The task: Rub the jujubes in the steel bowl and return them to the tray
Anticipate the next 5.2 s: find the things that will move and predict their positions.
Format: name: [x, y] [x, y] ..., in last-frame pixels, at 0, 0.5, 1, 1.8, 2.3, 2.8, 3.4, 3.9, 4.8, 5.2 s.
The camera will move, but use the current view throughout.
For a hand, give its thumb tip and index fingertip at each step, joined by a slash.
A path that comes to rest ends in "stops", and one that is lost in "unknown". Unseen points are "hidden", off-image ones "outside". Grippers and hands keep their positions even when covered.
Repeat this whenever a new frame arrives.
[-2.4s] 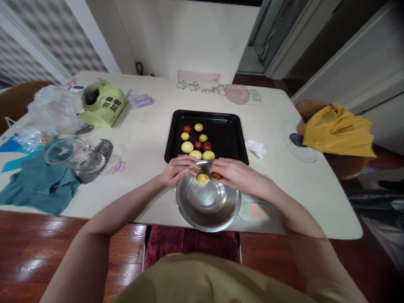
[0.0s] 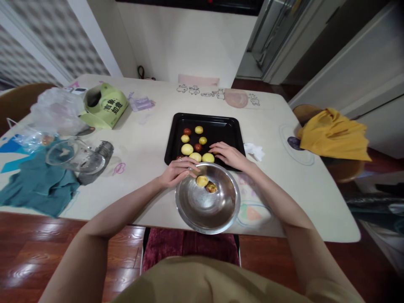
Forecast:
glossy red jujube with a yellow patch: [211, 151] [210, 164] [192, 184] [193, 197] [198, 202] stops
dark red-brown jujube: [180, 158] [180, 158] [180, 158] [180, 158] [178, 157] [179, 157] [194, 189] stops
left hand: [188, 174]/[197, 179] [188, 173]/[197, 178] [187, 173]/[196, 178] [184, 154]/[180, 153] [184, 159]/[180, 158] [185, 160]/[183, 154] [194, 197]/[200, 188] [194, 195]/[198, 195] [184, 130]/[185, 124] [190, 134]/[192, 131]
right hand: [216, 155]/[208, 155] [211, 170]/[201, 164] [197, 194]/[191, 197] [197, 198]/[185, 193] [229, 198]/[223, 190] [234, 200]/[223, 187] stops

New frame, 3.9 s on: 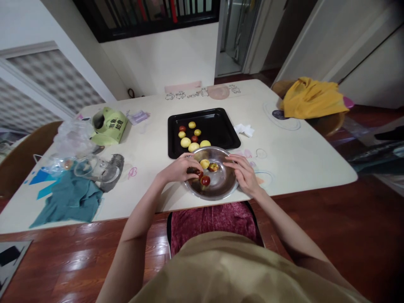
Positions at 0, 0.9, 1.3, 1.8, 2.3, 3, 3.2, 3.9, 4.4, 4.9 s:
red-brown jujube: [182, 128] [182, 128] [183, 129] [186, 124] [191, 151] [216, 184] stops
left hand: [200, 177]/[205, 176] [180, 128]/[180, 124] [186, 132]/[187, 129] [190, 128]/[189, 123] [196, 158]/[195, 149] [217, 189]/[222, 187] [216, 189]/[222, 187] [202, 163]/[205, 162] stops
right hand: [235, 170]/[223, 165] [234, 170]/[223, 165] [235, 171]/[223, 165] [234, 171]/[222, 165] [235, 170]/[223, 166] [234, 170]/[222, 168] [234, 170]/[222, 168] [234, 170]/[223, 169] [222, 143]/[215, 141] [201, 135]/[193, 134]

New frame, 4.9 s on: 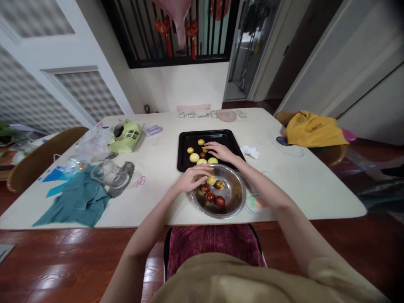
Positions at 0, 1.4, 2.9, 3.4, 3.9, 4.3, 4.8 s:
green-yellow speckled jujube: [205, 150] [226, 191] stops
yellow jujube: [201, 142] [201, 142] [201, 142] [202, 142] [203, 146] [202, 161] [207, 167]
left hand: [208, 178]/[214, 178] [208, 178]/[213, 178] [195, 156]/[199, 152] [203, 145]/[206, 142] [207, 149]/[207, 144] [205, 165]/[204, 157] [210, 173]/[210, 163]
right hand: [209, 152]/[202, 150] [224, 196]/[218, 190] [239, 188]/[230, 185] [241, 189]/[230, 188] stops

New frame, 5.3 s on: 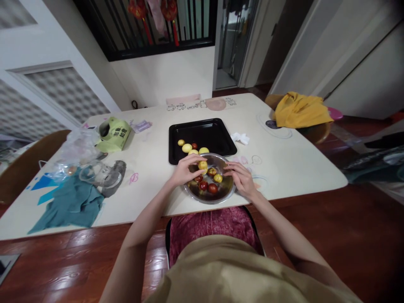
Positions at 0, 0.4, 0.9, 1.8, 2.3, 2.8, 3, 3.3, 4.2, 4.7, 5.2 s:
yellow jujube: [203, 165] [203, 165] [203, 169] [208, 176] stops
small yellow jujube: [181, 142] [181, 142] [181, 142] [181, 142] [181, 142] [180, 142] [180, 142] [180, 142] [181, 146] [199, 160] [203, 163]
left hand: [206, 171]/[207, 162] [207, 171]/[208, 163] [207, 174]/[210, 166] [207, 179]/[212, 177] [207, 176]/[211, 177] [184, 148]/[189, 144] [181, 146]/[185, 139] [179, 149]/[186, 141] [183, 148]/[184, 140] [204, 165]/[205, 157] [207, 171]/[210, 161]

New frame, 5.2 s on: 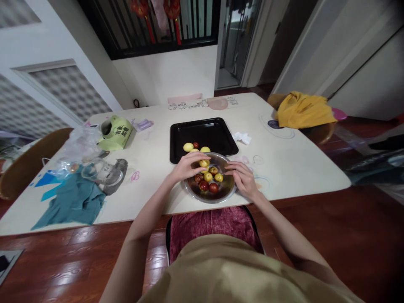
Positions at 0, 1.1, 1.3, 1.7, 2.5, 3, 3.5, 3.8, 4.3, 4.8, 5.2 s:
small yellow jujube: [204, 162] hidden hidden hidden hidden [217, 173] stops
dark red jujube: [196, 145] [196, 145] [196, 145] [196, 145] [196, 145] [196, 145] [197, 142] [210, 149] [214, 179] stops
left hand: [208, 170]/[211, 161] [207, 169]/[212, 168] [208, 171]/[212, 172] [209, 176]/[213, 177] [209, 172]/[212, 172] [208, 168]/[211, 170] [208, 168]/[211, 170] [208, 166]/[210, 167] stops
right hand: [232, 173]/[223, 176] [220, 180]/[218, 173] [221, 187]/[216, 181] [222, 186]/[214, 181] [217, 178]/[215, 175] [201, 144]/[195, 143] [198, 146]/[193, 144] [209, 154]/[206, 148] [214, 183]/[211, 177] [214, 181]/[209, 176] [215, 179]/[208, 174]

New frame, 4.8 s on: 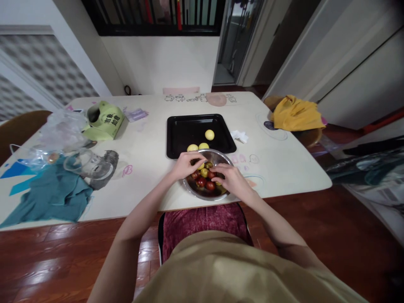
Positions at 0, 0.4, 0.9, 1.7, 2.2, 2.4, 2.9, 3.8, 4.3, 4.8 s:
large pale yellow fruit: [193, 148] [193, 148] [193, 148] [193, 148] [192, 148] [190, 147] [202, 160] [208, 164] [210, 164] [213, 168]
left hand: [207, 160]/[207, 163] [206, 160]/[207, 163] [206, 160]/[206, 162] [191, 148]/[196, 144] [191, 154]/[196, 143] [192, 149]/[193, 141] [207, 168]/[208, 156] [207, 171]/[210, 158] stops
right hand: [212, 177]/[207, 172] [213, 176]/[206, 170] [213, 176]/[208, 179] [231, 170]/[220, 171] [234, 169]/[219, 173] stops

